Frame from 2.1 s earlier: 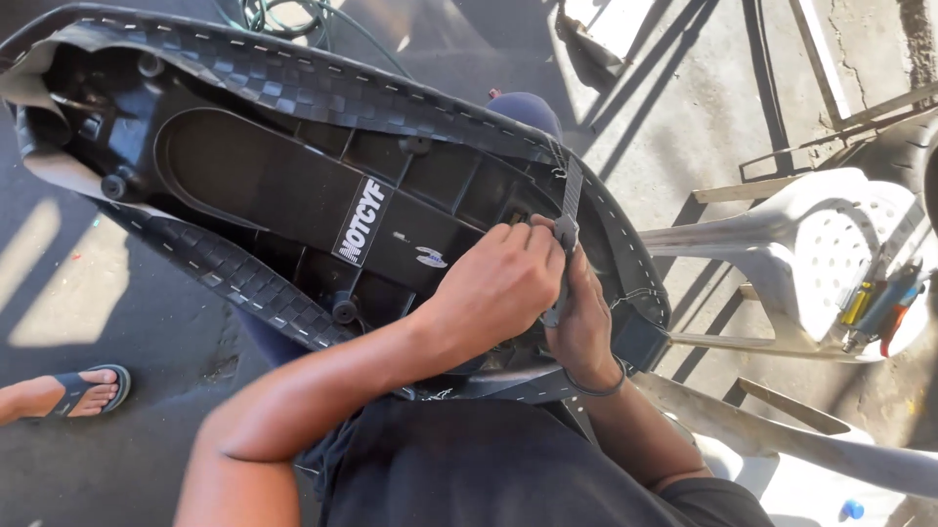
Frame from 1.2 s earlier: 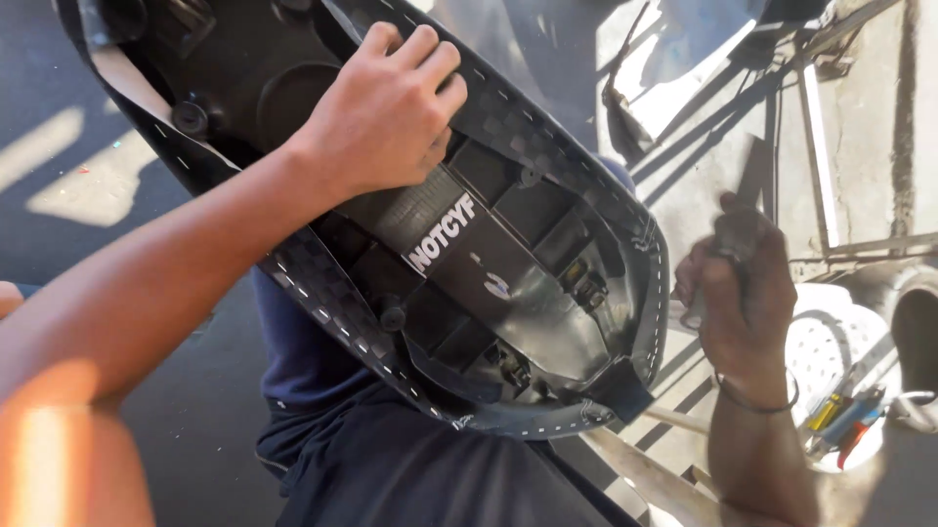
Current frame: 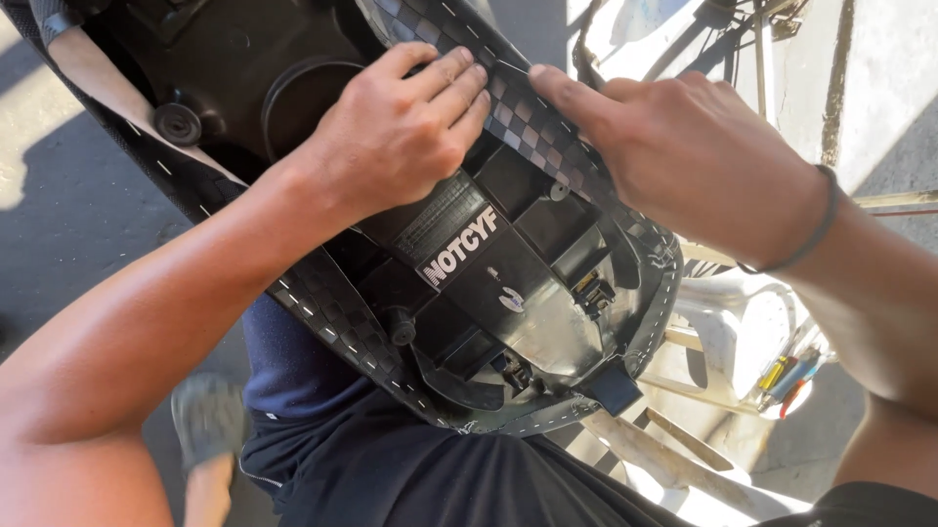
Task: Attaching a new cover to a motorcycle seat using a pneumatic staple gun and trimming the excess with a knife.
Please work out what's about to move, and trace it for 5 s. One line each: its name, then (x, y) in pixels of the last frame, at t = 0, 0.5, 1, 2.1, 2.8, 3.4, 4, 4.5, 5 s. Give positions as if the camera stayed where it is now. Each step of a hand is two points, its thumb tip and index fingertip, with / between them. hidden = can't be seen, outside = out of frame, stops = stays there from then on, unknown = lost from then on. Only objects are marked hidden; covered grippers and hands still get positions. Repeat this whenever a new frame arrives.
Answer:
black motorcycle seat with checkered cover: (432, 217) (434, 217) (420, 211) (422, 221) (428, 223) (431, 229) (436, 231) (437, 230) (446, 250)
left hand: (466, 102)/(481, 93) (459, 104)/(481, 94) (473, 98)/(491, 81) (476, 113)/(494, 104) (493, 106)/(505, 111) (513, 124)/(515, 132) (510, 121)/(514, 133) (503, 115)/(512, 130) (516, 155)/(579, 132)
right hand: (619, 130)/(541, 74) (620, 117)/(548, 70) (635, 142)/(561, 90) (595, 134)/(567, 114) (639, 176)/(619, 161) (662, 199)/(658, 208) (691, 240)/(684, 243) (705, 255)/(697, 258) (723, 256)/(672, 228)

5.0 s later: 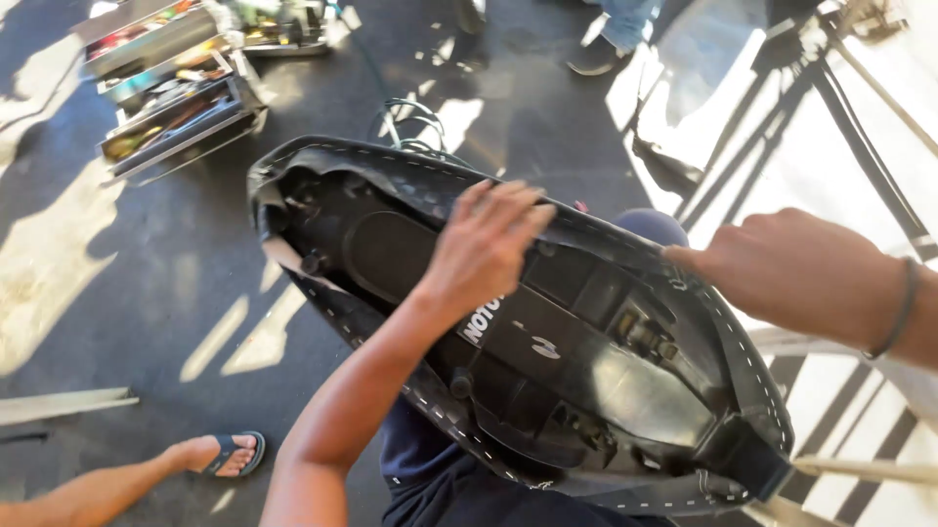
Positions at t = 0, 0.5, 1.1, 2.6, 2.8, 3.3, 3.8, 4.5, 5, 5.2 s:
black motorcycle seat with checkered cover: (491, 322) (508, 320) (483, 291) (451, 273) stops
metal utility knife: hidden (658, 249) (638, 249) (615, 264) (613, 266) (614, 255) (637, 269) (711, 347) (683, 337) (678, 338)
left hand: (513, 238)/(548, 208) (606, 267)/(612, 222) (577, 256)/(597, 209) (581, 256)/(583, 253) (581, 256)/(582, 254) (588, 250)/(572, 254) (621, 311)/(615, 284) (647, 307)/(648, 310) (637, 302)/(645, 313) (637, 302)/(645, 313)
right hand: (746, 268)/(682, 257) (736, 248)/(663, 247) (669, 259)/(638, 250) (681, 276)/(674, 279) (684, 275)/(680, 282) (678, 270)/(675, 274) (732, 284)/(675, 272) (725, 384)/(723, 329) (699, 367)/(679, 315) (697, 366)/(672, 314)

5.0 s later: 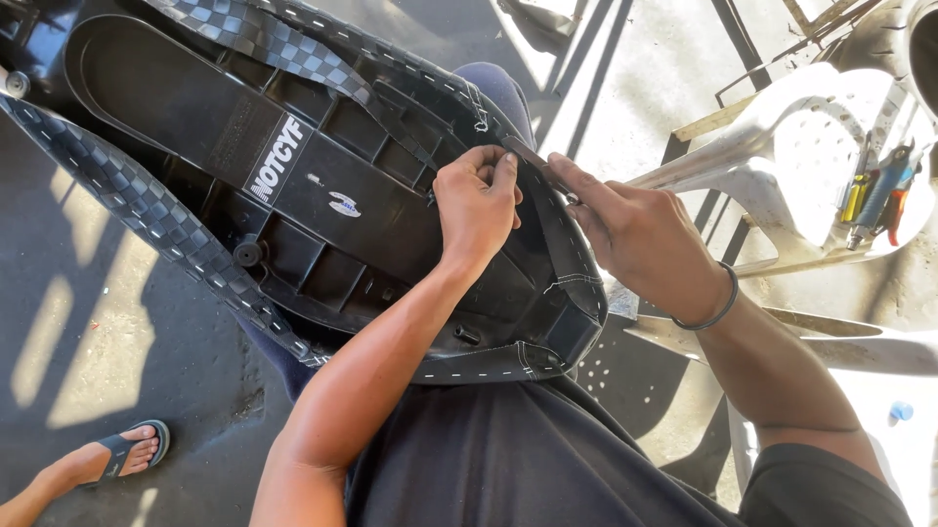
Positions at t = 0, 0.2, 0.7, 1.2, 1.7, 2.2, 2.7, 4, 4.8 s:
left hand: (512, 155)/(522, 167) (511, 156)/(521, 166) (513, 156)/(522, 169) (514, 158)/(523, 176) (512, 160)/(523, 177) (511, 163)/(523, 176) (510, 163)/(518, 173) (528, 181)/(530, 192) (524, 187)/(527, 203)
right hand: (579, 209)/(553, 158) (577, 209)/(546, 158) (592, 225)/(541, 160) (598, 227)/(544, 165) (598, 227)/(543, 166) (602, 228)/(549, 166) (607, 236)/(554, 174) (608, 240)/(565, 184) (618, 263)/(570, 203)

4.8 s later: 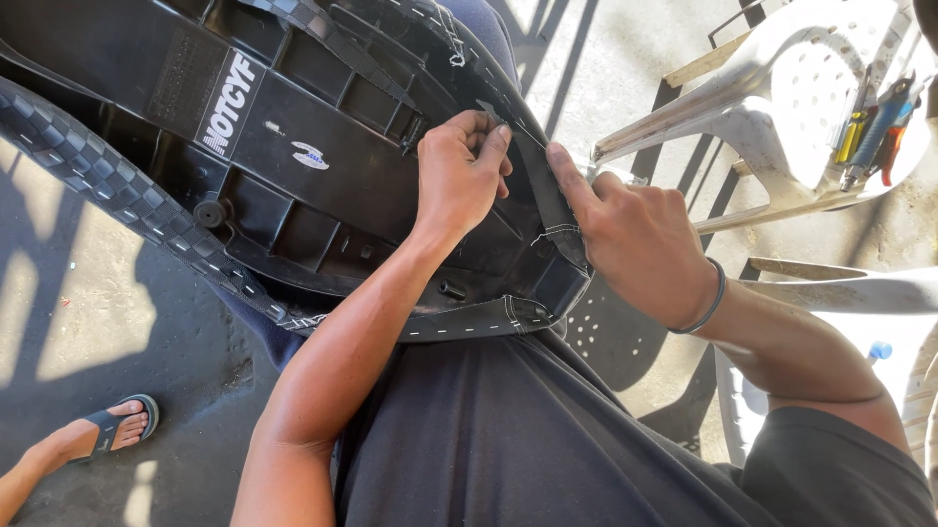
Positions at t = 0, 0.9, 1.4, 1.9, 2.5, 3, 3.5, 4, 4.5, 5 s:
black motorcycle seat with checkered cover: (252, 123) (237, 120) (288, 130) (300, 118) (243, 123) (245, 124) (245, 115) stops
left hand: (506, 129)/(510, 147) (518, 140)/(521, 146) (535, 169)/(550, 151) (535, 158)/(551, 142) (510, 135)/(517, 138) (508, 130)/(510, 155) (502, 139)/(510, 139) (501, 140)/(504, 138) (533, 175)/(515, 167) (533, 173)/(529, 174)

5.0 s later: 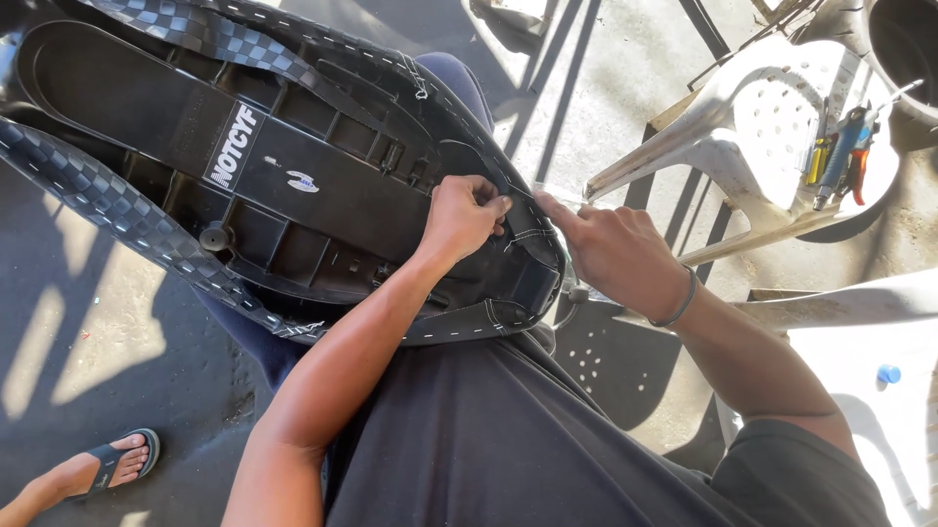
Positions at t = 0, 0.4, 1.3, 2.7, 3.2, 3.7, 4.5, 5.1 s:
black motorcycle seat with checkered cover: (252, 155) (253, 159) (256, 161) (261, 142) (276, 134) (275, 127) (231, 155) (242, 155)
metal utility knife: (545, 209) (549, 218) (590, 237) hidden hidden hidden (547, 230) (540, 245)
left hand: (504, 203)/(502, 204) (503, 209)/(501, 211) (503, 213)/(494, 227) (512, 218)/(502, 211) (510, 211)/(510, 210) (506, 210)/(507, 210) (500, 215)/(496, 214) (498, 221)/(495, 219)
right hand: (572, 228)/(542, 205) (582, 237)/(550, 212) (612, 263)/(590, 212) (611, 208)/(586, 216) unknown

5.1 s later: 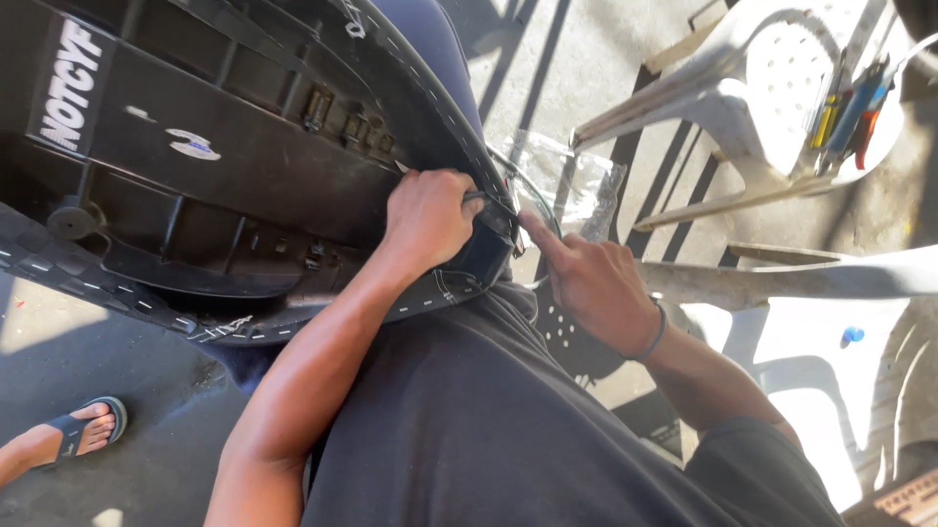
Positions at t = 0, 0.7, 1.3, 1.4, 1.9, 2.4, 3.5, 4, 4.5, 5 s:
black motorcycle seat with checkered cover: (147, 123) (144, 120) (153, 122) (147, 123) (157, 130) (178, 121) (145, 98) (329, 209) (419, 169) (419, 163)
metal utility knife: (522, 228) (518, 231) (525, 237) (522, 232) (540, 239) (545, 246) (568, 214) (616, 200) (624, 215) (579, 211)
left hand: (474, 198)/(470, 193) (478, 208)/(472, 205) (479, 217)/(479, 216) (477, 216)/(475, 209) (474, 227)/(469, 217) (472, 215)/(468, 208) (429, 178)/(432, 132) (482, 162)/(502, 117) (514, 148)/(527, 160) (534, 165)/(541, 165)
right hand: (555, 252)/(524, 218) (549, 254)/(512, 211) (563, 270)/(526, 226) (562, 264)/(526, 224) (573, 257)/(537, 232) (574, 271)/(541, 240) (541, 241)/(548, 251) (560, 212)/(579, 236) (609, 241)/(630, 202) (597, 242)/(586, 189)

